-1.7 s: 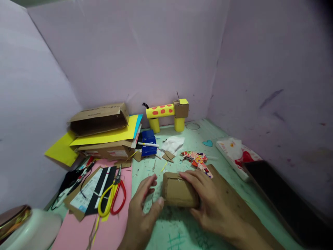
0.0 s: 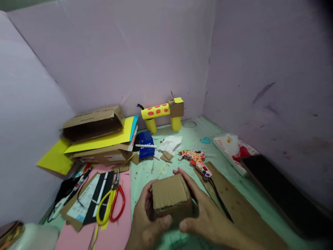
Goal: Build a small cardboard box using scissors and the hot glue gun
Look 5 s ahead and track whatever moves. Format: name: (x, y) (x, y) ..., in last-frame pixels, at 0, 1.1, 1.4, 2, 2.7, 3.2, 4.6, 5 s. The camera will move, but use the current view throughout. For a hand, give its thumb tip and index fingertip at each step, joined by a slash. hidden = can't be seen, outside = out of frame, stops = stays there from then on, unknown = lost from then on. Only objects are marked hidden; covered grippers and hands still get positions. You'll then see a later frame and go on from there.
small brown cardboard box: (171, 199) (177, 203) (176, 201) (167, 195) (165, 182) stops
left hand: (173, 215)/(160, 183) (174, 223)/(165, 187) (172, 222)/(160, 185) (152, 189)/(148, 177) (135, 189)/(156, 183) (152, 200)/(174, 193) (148, 200)/(146, 214) (146, 184)/(140, 186)
right hand: (175, 226)/(178, 167) (176, 226)/(176, 188) (173, 226)/(185, 165) (180, 189)/(178, 173) (190, 185)/(183, 181) (180, 205)/(175, 205) (201, 169)/(203, 187) (188, 192)/(177, 174)

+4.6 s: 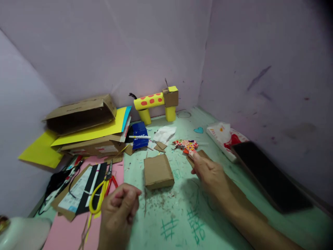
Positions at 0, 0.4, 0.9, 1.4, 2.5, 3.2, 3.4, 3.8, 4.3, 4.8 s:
small brown cardboard box: (158, 172) (158, 172) (157, 169) (163, 185) (161, 190) (157, 189) (155, 188) (156, 190) (155, 189) (162, 185)
left hand: (139, 188)/(137, 202) (138, 174)/(132, 176) (146, 178)/(146, 170) (155, 185)/(160, 177) (158, 194)/(155, 171) (161, 196)/(156, 171) (160, 195)/(152, 172) (160, 199)/(155, 173) (157, 199)/(154, 172) (148, 183)/(150, 170)
right hand: (193, 157)/(194, 174) (180, 179)/(169, 163) (185, 192)/(161, 169) (173, 202)/(163, 187) (171, 215)/(159, 178) (166, 209)/(164, 187) (170, 204)/(166, 198) (173, 204)/(164, 207) (173, 204)/(162, 209) (179, 173)/(171, 160)

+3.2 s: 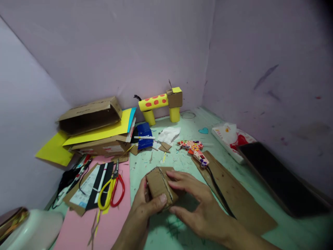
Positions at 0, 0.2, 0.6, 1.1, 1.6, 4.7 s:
small brown cardboard box: (162, 187) (161, 186) (162, 188) (161, 188) (167, 184) (154, 170)
left hand: (167, 194)/(161, 170) (165, 193)/(157, 171) (166, 196)/(160, 172) (162, 197)/(159, 171) (153, 181)/(155, 169) (135, 162)/(132, 156)
right hand: (171, 207)/(169, 186) (175, 202)/(171, 196) (178, 202)/(169, 204) (178, 202)/(167, 206) (183, 173)/(175, 160) (163, 189)/(157, 146)

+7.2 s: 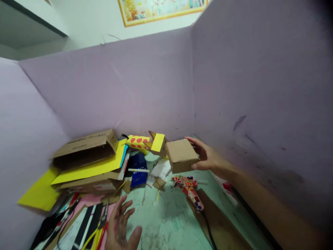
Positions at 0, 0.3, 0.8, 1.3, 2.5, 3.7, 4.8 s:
small brown cardboard box: (182, 155) (184, 166) (175, 220) stops
yellow spotted cardboard animal: (146, 146) (146, 146) (146, 146) (143, 164) (164, 136) hidden (159, 136)
left hand: (134, 220)/(120, 203) (137, 196)/(130, 184) (129, 176)/(131, 176) (130, 160)/(136, 165) (153, 133)/(155, 134) (147, 169)/(147, 167) (141, 193)/(142, 193)
right hand: (191, 166)/(185, 139) (191, 176)/(191, 153) (203, 247)/(174, 195) (164, 179)/(144, 164) (170, 146)/(180, 128) unknown

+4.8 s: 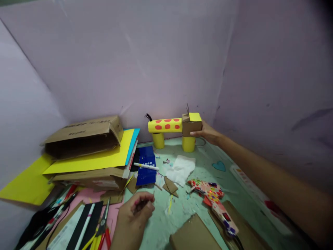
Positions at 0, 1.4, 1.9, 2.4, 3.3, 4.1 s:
small brown cardboard box: (194, 236) (194, 236) (194, 236) (186, 237) (184, 243) (184, 243)
left hand: (154, 201)/(153, 199) (152, 218)/(149, 212) outside/(159, 221) unknown
right hand: (189, 133)/(188, 118) (206, 128)/(209, 116) outside/(296, 222) outside/(191, 208) outside/(208, 217) (195, 143)/(194, 139)

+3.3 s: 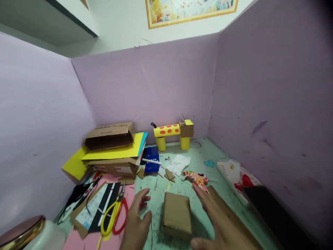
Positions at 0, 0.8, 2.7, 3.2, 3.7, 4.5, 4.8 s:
yellow spotted cardboard animal: (174, 132) (174, 132) (196, 136) (198, 138) stops
thin dark wire loop: (195, 144) (194, 143) hidden (215, 150) stops
left hand: (150, 213)/(149, 191) (161, 147)/(160, 144) unknown
right hand: (194, 241)/(193, 189) (193, 145)/(193, 143) (200, 146)/(201, 144) (195, 152)/(198, 149) (203, 166)/(205, 156) (188, 202)/(188, 186) (185, 211)/(184, 188)

